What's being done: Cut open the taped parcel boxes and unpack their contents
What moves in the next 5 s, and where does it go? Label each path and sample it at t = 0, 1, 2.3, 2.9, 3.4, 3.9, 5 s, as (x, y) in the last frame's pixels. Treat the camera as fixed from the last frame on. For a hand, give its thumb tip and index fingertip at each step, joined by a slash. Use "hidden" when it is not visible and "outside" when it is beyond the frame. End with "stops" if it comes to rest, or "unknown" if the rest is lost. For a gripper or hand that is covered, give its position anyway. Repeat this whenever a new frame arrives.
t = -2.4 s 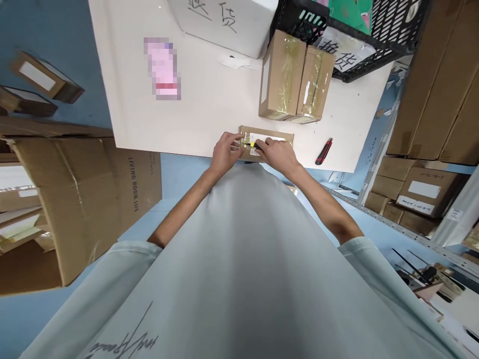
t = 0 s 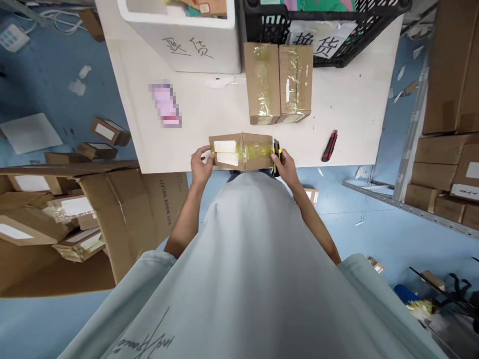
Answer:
small taped cardboard box with white label: (242, 152) (245, 154) (245, 154) (245, 155) (245, 155) (244, 156) (258, 145)
yellow and black utility knife: (276, 158) (245, 170) (231, 165) (231, 174) (228, 169) (232, 189) (286, 159)
left hand: (215, 154)/(212, 147) (228, 145)/(227, 143) (227, 144)/(227, 143) (225, 143)/(227, 142) (225, 145)/(227, 145) (224, 144)/(228, 144) (248, 147)/(244, 131)
right hand: (274, 151)/(272, 156) (238, 171)/(247, 153) (227, 170)/(237, 155) (228, 176)/(235, 162) (227, 171)/(233, 160) (230, 192)/(236, 176) (279, 148)/(280, 153)

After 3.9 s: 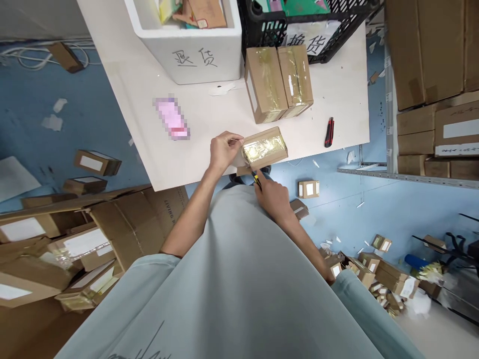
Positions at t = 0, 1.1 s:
small taped cardboard box with white label: (262, 150) (273, 137)
yellow and black utility knife: (257, 182) (300, 145)
left hand: (242, 141)/(245, 141) (267, 139)/(257, 126)
right hand: (258, 184)/(258, 169) (292, 136)/(292, 142)

